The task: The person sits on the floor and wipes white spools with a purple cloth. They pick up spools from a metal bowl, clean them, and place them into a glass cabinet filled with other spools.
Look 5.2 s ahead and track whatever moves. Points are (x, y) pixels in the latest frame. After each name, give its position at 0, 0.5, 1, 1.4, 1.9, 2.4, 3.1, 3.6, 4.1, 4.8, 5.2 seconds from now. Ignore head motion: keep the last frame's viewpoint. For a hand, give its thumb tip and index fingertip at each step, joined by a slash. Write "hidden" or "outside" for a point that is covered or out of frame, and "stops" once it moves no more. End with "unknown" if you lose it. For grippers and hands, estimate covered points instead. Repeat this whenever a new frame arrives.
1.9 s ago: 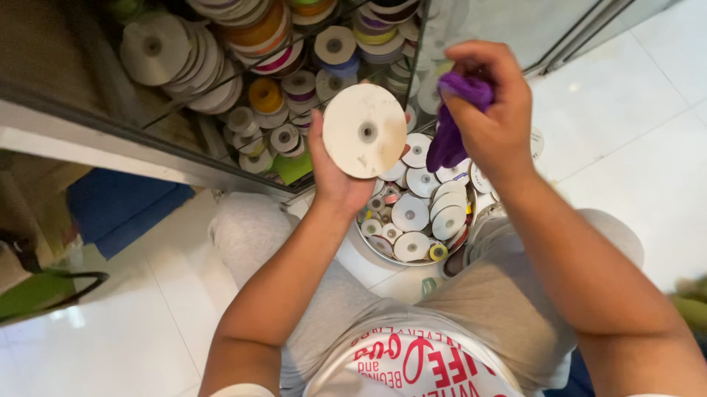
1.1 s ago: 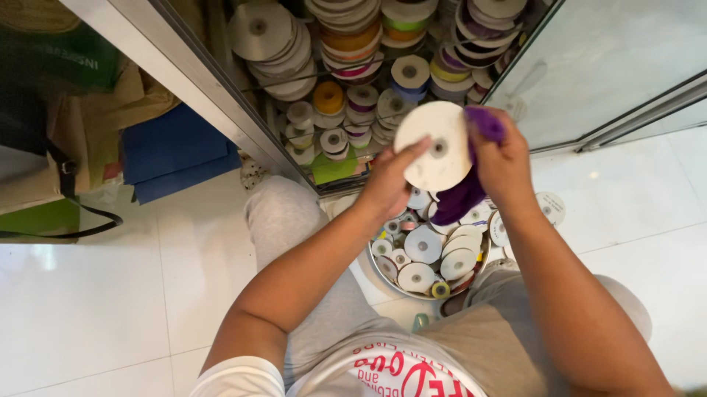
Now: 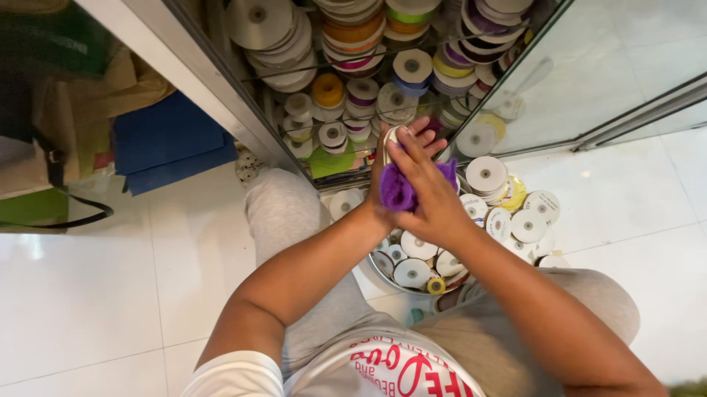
purple cloth: (407, 185) (522, 187) (500, 210) (490, 218) (580, 206) (556, 222) (518, 221) (510, 229) (496, 229) (488, 225) (494, 233)
white ribbon spool: (390, 154) (391, 96) (270, 25) (262, 12) stops
white ribbon spool: (347, 205) (347, 205) (347, 205) (347, 205) (347, 205) (347, 205) (356, 204) (351, 209) (383, 224) stops
left hand: (384, 135)/(424, 128) (370, 115)/(367, 112) (285, 68)/(274, 54) (276, 60)/(263, 42) (281, 69)/(264, 63) (408, 221)/(398, 194) (361, 202)/(335, 206) (353, 205)/(333, 209) (363, 213)/(361, 217) (362, 201)/(350, 209) (368, 202)/(345, 203)
right hand: (380, 215)/(389, 151) (511, 164)/(513, 143) (489, 192)/(488, 168) (480, 210)/(477, 179) (569, 201)/(580, 152) (592, 223)/(562, 176) (543, 230)/(516, 193) (534, 241)/(504, 200) (520, 241)/(485, 197) (510, 237)/(480, 202) (512, 244)/(480, 206)

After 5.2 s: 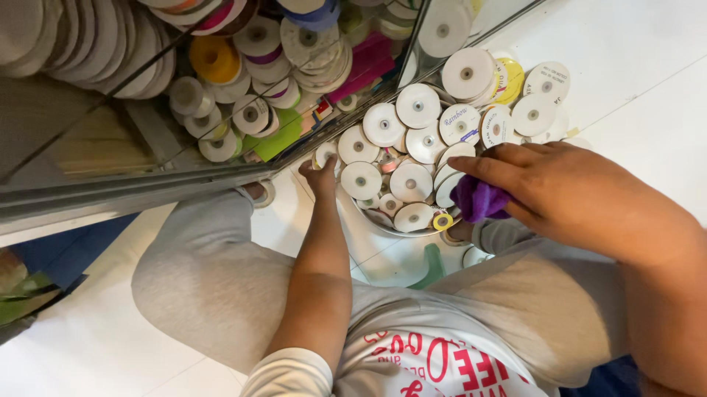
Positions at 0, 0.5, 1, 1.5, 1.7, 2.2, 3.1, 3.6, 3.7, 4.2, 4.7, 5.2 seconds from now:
purple cloth: (481, 198) (472, 208) (481, 204) (476, 196) (484, 190) (580, 88) (272, 259) (473, 76) outside (395, 119) (307, 205) (462, 119)
white ribbon spool: hidden hidden hidden hidden hidden (343, 106) (330, 195) (405, 203) (412, 175) (370, 147) (325, 194) (399, 103)
white ribbon spool: (360, 181) (360, 181) (377, 174) (390, 190) (385, 197) (371, 203) (339, 215) stops
small stack of white spools: (326, 158) (320, 162) (356, 141) stops
left hand: (334, 158)/(311, 165) (322, 164)/(310, 157) (386, 172)/(365, 173) (400, 190)/(377, 190) (393, 185)/(377, 185) (318, 112)/(309, 91) (299, 182)/(347, 132) (443, 251)/(421, 124) (407, 237)/(372, 170) (357, 164)/(352, 110) (318, 138)/(322, 78) (369, 137)/(366, 122)
right hand: (507, 206)/(454, 166) (491, 213)/(441, 174) (482, 199)/(454, 175) (474, 189)/(450, 166) (475, 176)/(451, 146) (639, 18)/outside (296, 272)/(216, 200) (446, 151)/outside (492, 52)/outside (408, 139)/(406, 74) (304, 282)/(289, 184) (446, 99)/(464, 44)

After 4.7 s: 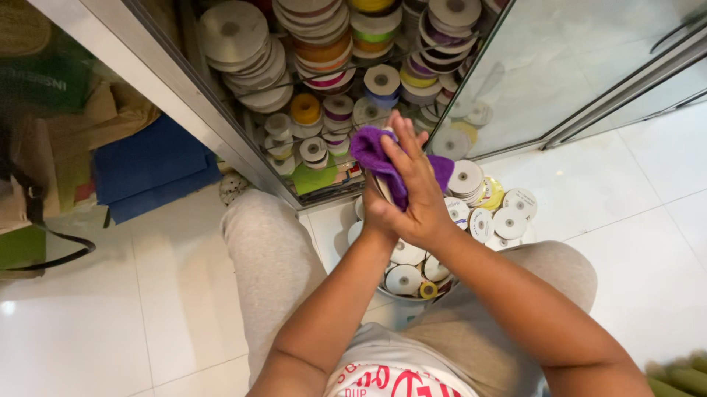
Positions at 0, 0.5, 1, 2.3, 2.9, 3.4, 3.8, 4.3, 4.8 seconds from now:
purple cloth: (389, 158) (475, 149) (464, 180) (482, 214) (463, 213) (475, 145) (371, 159) (400, 165) (430, 155)
white ribbon spool: (384, 176) (438, 138) (265, 54) hidden hidden hidden hidden hidden (256, 38)
white ribbon spool: (359, 234) (359, 234) (359, 234) (375, 238) (382, 244) (425, 147) (361, 149) (353, 144) (408, 171)
left hand: (384, 151)/(394, 122) (418, 154)/(414, 151) (265, 87)/(261, 88) (380, 238)/(354, 212) (374, 246)/(368, 242) (397, 154)/(397, 143) (326, 137)/(365, 118) (314, 135)/(353, 104) (367, 157)/(397, 133)
right hand: (366, 212)/(383, 144) (469, 132)/(480, 112) (447, 162)/(447, 138) (493, 230)/(470, 192) (471, 230)/(449, 196) (469, 142)/(476, 111) (374, 193)/(363, 169) (391, 183)/(383, 163) (401, 170)/(411, 149)

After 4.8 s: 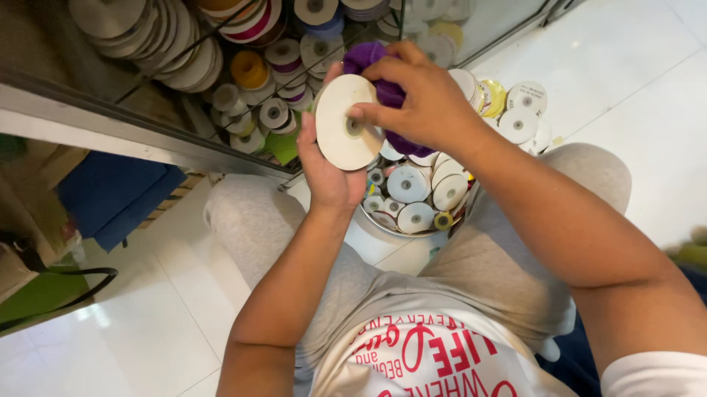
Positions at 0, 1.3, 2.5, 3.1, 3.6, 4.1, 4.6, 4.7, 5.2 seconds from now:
purple cloth: (384, 88) (370, 89) (398, 142) (399, 141) (399, 141) (396, 144) (402, 137) (396, 127) (385, 126)
white ribbon spool: (351, 122) (337, 127) (335, 108) (334, 108) (331, 107) (323, 103) (339, 104) stops
left hand: (307, 117)/(337, 74) (284, 121)/(328, 75) (327, 113)/(329, 95) (327, 114)/(331, 97) (324, 113)/(328, 96) (318, 101)/(319, 89) (356, 104)/(354, 90) (359, 104)/(355, 93) (357, 108)/(355, 108)
right hand: (353, 118)/(363, 87) (356, 103)/(361, 93) (376, 93)/(370, 97) (375, 92)/(372, 99) (374, 93)/(372, 104) (362, 118)/(368, 113) (368, 119)/(391, 126) (364, 122)/(391, 131) (363, 130)/(383, 131)

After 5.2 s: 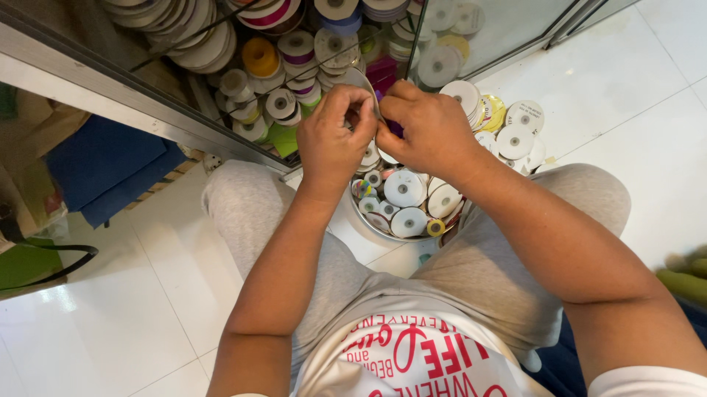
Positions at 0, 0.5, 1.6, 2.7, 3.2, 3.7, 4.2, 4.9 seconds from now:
purple cloth: (395, 127) (410, 153) (390, 120) (416, 157) (411, 146) (401, 151) (410, 149) (523, 97)
white ribbon spool: (362, 99) (365, 108) (358, 101) (370, 97) (371, 57) outside (147, 9) hidden
left hand: (371, 106)/(369, 105) (361, 108)/(358, 107) (361, 107)/(361, 103) (292, 83)/(289, 81) (358, 99)/(363, 115) outside/(192, 5) (211, 5)/(230, 17) (395, 171)/(402, 158)
right hand: (373, 129)/(393, 131) (379, 128)/(397, 140) (373, 130)/(396, 138) (407, 107)/(400, 107) (407, 75)/(410, 84) (387, 113)/(386, 126) (399, 120)/(397, 126) (553, 77)/(532, 82)

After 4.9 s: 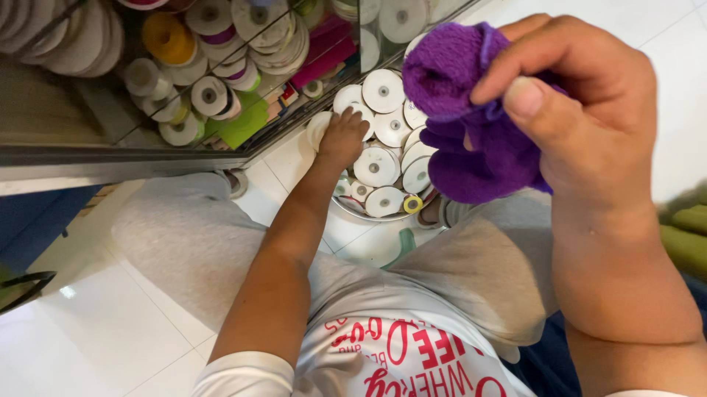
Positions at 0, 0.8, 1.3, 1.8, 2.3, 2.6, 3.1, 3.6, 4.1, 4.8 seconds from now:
purple cloth: (475, 116) (464, 111) (387, 82) (317, 132) (304, 143) (305, 124) (310, 139) (304, 138) (303, 138) (324, 106)
white ribbon spool: (374, 168) (379, 164) (318, 97) (266, 167) (262, 159) (296, 172) (297, 167) (292, 171) (289, 165) (273, 143)
left hand: (361, 147)/(367, 131) (379, 178)/(371, 170) (296, 108)/(322, 88) (226, 151)/(287, 78) (202, 149)/(274, 102) (244, 148)/(314, 106) (241, 141)/(317, 108) (234, 141)/(310, 103) (228, 140)/(307, 97) (237, 139)/(271, 102)
right hand: (514, 95)/(488, 88) (472, 92)/(461, 81) (376, 98)/(375, 51) (305, 150)/(293, 127) (287, 199)/(290, 194) (302, 169)/(289, 158) (305, 180)/(295, 147) (300, 193)/(288, 145) (301, 188)/(290, 144) (332, 139)/(293, 109)

